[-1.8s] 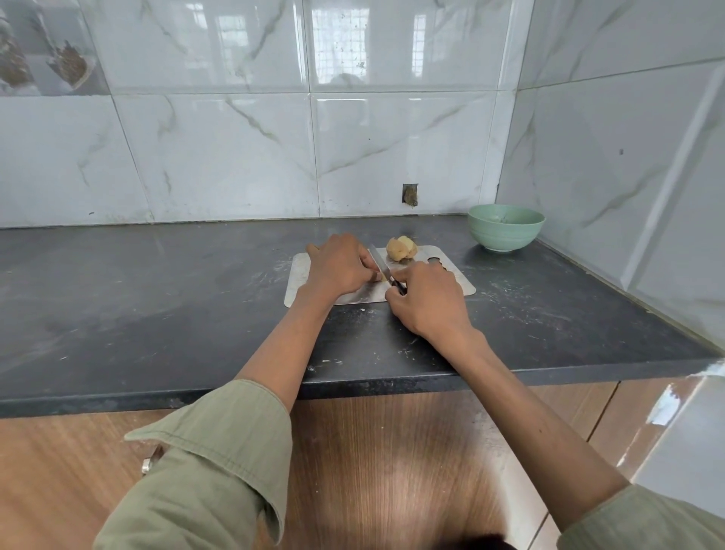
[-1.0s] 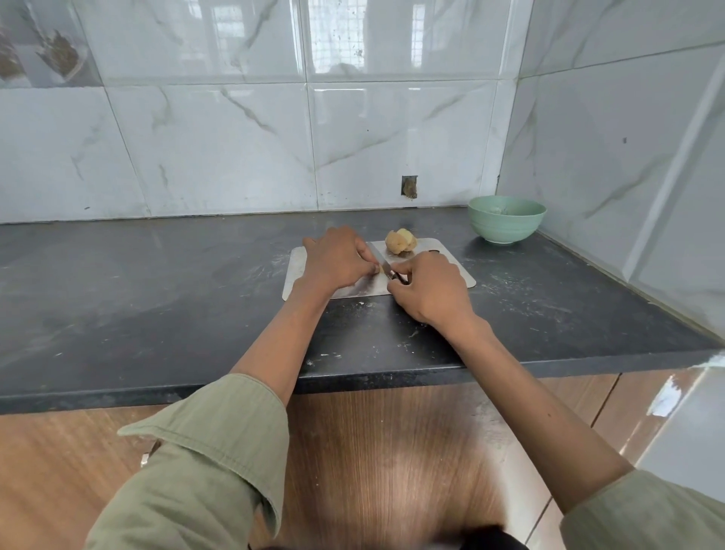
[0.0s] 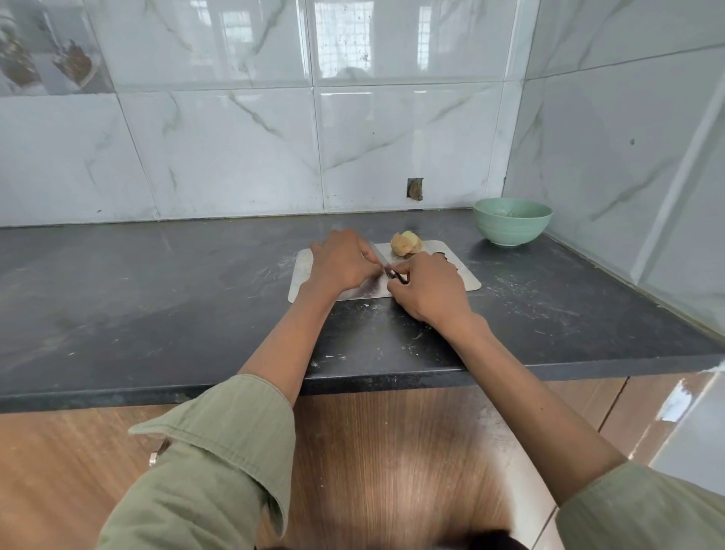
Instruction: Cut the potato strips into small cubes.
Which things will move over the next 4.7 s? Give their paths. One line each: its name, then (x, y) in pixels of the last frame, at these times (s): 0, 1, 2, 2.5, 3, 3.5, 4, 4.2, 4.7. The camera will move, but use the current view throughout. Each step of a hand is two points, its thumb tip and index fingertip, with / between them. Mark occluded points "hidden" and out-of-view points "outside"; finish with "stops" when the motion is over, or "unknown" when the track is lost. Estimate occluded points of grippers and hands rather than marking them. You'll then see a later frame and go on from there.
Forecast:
small knife with black handle: (387, 268) (386, 270) (405, 253) (401, 264) (397, 266) stops
left hand: (379, 269)/(379, 272) (375, 270)/(378, 275) (381, 268)/(390, 267) (362, 264)/(385, 263) (385, 264)/(387, 266) (382, 265)/(384, 267) (383, 268)/(387, 270) stops
right hand: (392, 279)/(388, 277) (394, 282)/(401, 295) (413, 268)/(411, 266) (406, 276)/(406, 260) (400, 278)/(396, 261) (401, 280)/(411, 290) (396, 277)/(394, 276) (396, 280)/(397, 283) (398, 282)/(412, 284)

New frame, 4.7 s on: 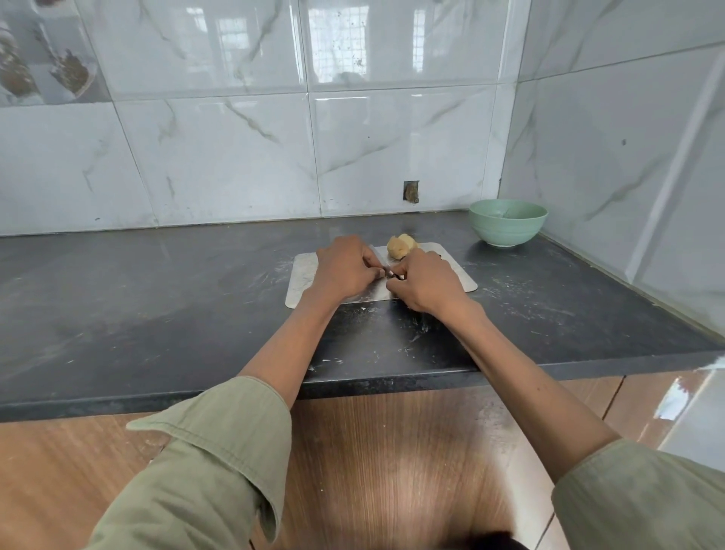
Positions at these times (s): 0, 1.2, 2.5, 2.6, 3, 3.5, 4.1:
right hand: (394, 284)/(408, 286) (396, 284)/(403, 266) (390, 281)/(394, 273) stops

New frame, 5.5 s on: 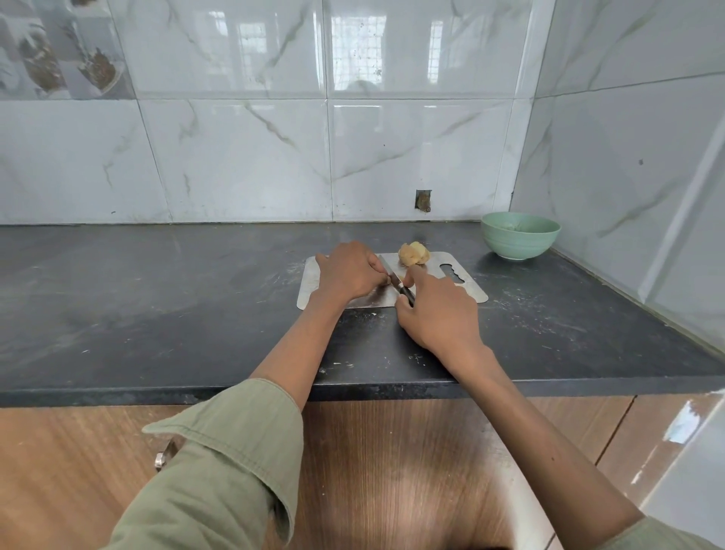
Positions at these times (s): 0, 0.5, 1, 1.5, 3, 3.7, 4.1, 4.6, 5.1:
small knife with black handle: (395, 281) (396, 280) (396, 281) (413, 274) (392, 280) (392, 266) (394, 255) (419, 218) (424, 222)
left hand: (390, 274)/(386, 280) (389, 281)/(395, 283) (384, 275)/(384, 283) (376, 263)/(382, 270) (364, 253)/(374, 258) (377, 250)/(370, 243) (365, 244)/(366, 245) (387, 269)/(392, 276) (405, 247)/(402, 238)
right hand: (405, 292)/(410, 285) (404, 289)/(407, 281) (404, 292)/(409, 285) (420, 286)/(421, 280) (399, 287)/(403, 286) (401, 275)/(404, 278) (405, 267)/(409, 269) (432, 227)/(437, 233) (436, 229)/(439, 237)

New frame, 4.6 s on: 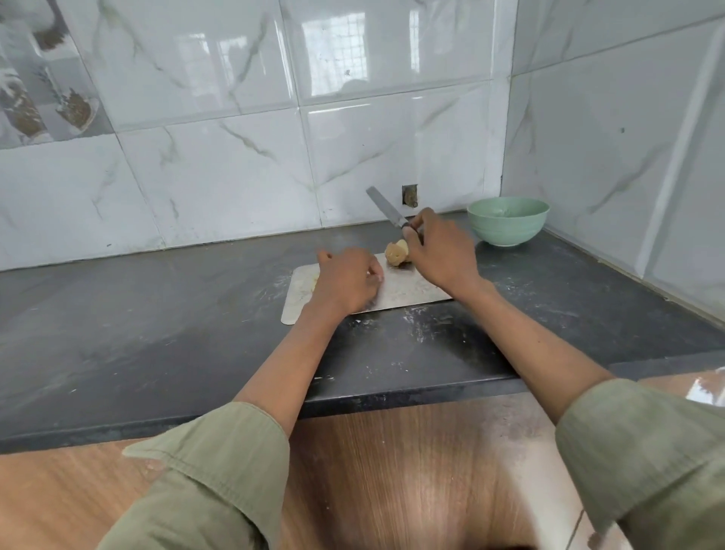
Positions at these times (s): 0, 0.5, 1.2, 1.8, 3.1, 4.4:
small knife with black handle: (395, 217) (401, 220) (402, 217) (394, 247) (393, 287) (397, 298)
pale yellow potato strips: hidden (388, 251) (390, 251) (385, 287) (380, 286) (379, 288)
left hand: (371, 272)/(377, 278) (388, 247)/(386, 238) (385, 256)/(391, 249) (375, 285)/(387, 283) (380, 280)/(378, 281) (375, 285)/(372, 293)
right hand: (410, 225)/(416, 230) (415, 226)/(419, 233) (416, 225)/(421, 230) (409, 253)/(417, 255) (401, 292)/(404, 286) (405, 306)/(406, 297)

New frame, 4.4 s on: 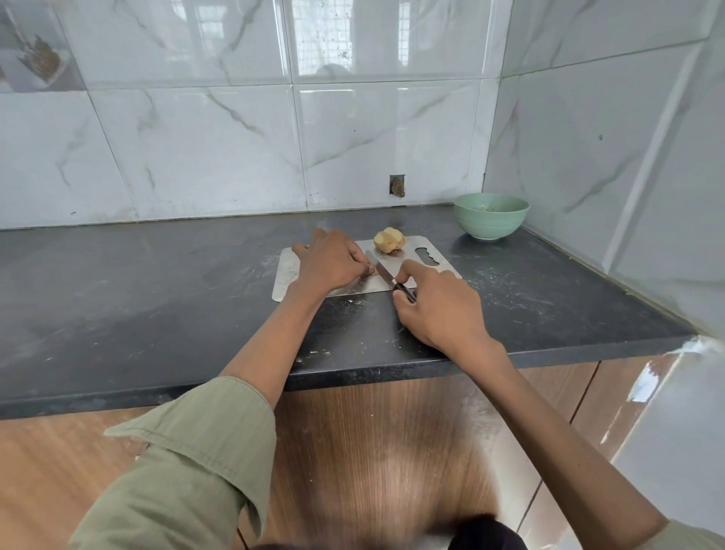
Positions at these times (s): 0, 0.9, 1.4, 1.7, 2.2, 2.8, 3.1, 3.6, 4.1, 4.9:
small knife with black handle: (391, 280) (385, 278) (384, 278) (379, 273) (395, 254) (385, 267) (382, 269) (384, 271) (377, 270) (375, 268)
left hand: (366, 268)/(363, 275) (367, 269)/(367, 274) (367, 269)/(366, 274) (366, 269)/(367, 273) (368, 271)/(381, 263) (370, 265)/(368, 266) (366, 263)/(363, 270) stops
right hand: (399, 288)/(399, 280) (396, 286)/(396, 280) (394, 289)/(395, 282) (386, 279)/(389, 273) (404, 264)/(407, 261) (396, 274)/(396, 266) (390, 277)/(393, 271) (391, 280)/(395, 270) (385, 279)/(389, 273) (384, 278)/(387, 270)

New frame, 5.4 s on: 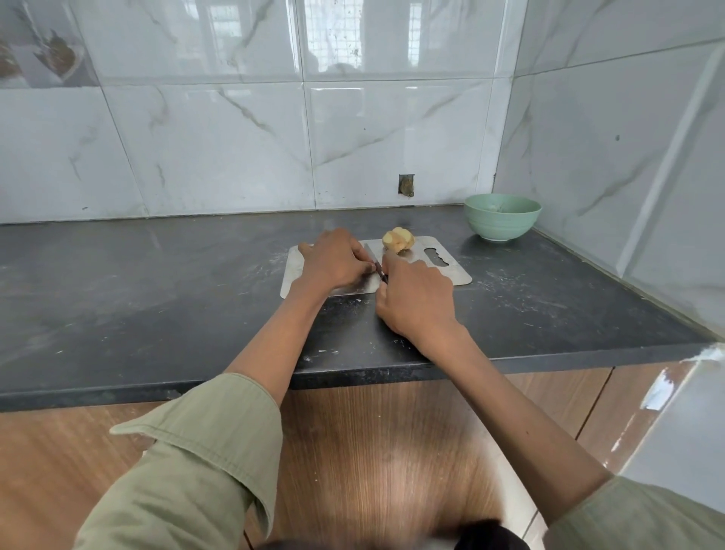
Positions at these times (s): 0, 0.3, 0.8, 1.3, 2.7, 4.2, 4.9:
small knife with black handle: (379, 270) (382, 266) (376, 269) (378, 265) (407, 272) (373, 230) (426, 177)
pale yellow potato strips: (372, 269) (370, 269) (365, 273) (366, 269) (349, 276) (349, 276) hidden
left hand: (371, 266)/(369, 274) (364, 264)/(371, 265) (363, 264)/(367, 269) (365, 263)/(366, 267) (345, 232)/(353, 243) (344, 230)/(350, 236) (402, 240)/(392, 236)
right hand: (385, 279)/(389, 268) (389, 276)/(394, 264) (384, 279)/(388, 271) (387, 276)/(391, 269) (416, 279)/(417, 266) (379, 238)/(383, 233) (434, 189)/(433, 201)

